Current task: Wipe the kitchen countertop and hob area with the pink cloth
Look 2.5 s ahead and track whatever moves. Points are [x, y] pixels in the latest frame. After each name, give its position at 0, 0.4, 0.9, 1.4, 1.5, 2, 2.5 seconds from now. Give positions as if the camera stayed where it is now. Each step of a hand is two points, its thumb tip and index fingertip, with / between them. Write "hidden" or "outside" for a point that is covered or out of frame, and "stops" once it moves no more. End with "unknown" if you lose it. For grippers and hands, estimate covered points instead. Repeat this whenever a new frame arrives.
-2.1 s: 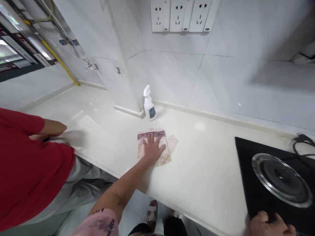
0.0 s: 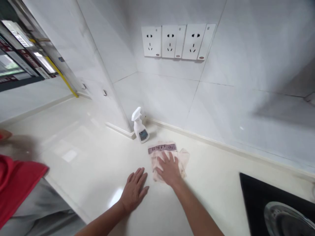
pink cloth with purple band: [167, 161] [228, 169] [218, 212] [221, 212] [225, 214] [192, 176] [172, 198]
right hand: [158, 168]/[159, 158] [216, 168]/[218, 162] [213, 219]/[210, 208] unknown

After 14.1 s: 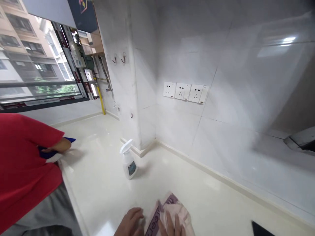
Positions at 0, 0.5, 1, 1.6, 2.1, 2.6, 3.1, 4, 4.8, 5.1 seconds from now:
pink cloth with purple band: hidden [182, 187] [235, 210] [166, 169] [157, 175] [234, 208] outside outside outside [186, 193]
left hand: [140, 226]/[144, 216] [154, 216]/[162, 205] [156, 217]/[163, 206] [158, 227]/[164, 209] [156, 220]/[163, 207] [158, 214]/[163, 204] [158, 215]/[163, 203] stops

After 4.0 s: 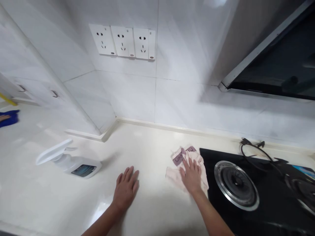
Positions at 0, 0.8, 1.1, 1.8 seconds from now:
pink cloth with purple band: [187, 169] [179, 171] [156, 155] [149, 165]
right hand: [182, 168]/[184, 160] [174, 172]/[175, 163] [149, 157]/[154, 147] [200, 179]/[200, 170]

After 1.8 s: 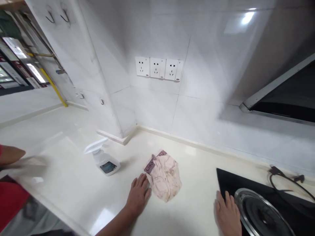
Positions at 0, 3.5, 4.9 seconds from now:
pink cloth with purple band: [163, 174] [149, 151] [127, 183]
left hand: [148, 188]/[149, 181] [157, 148]/[152, 142] [133, 183]/[133, 172]

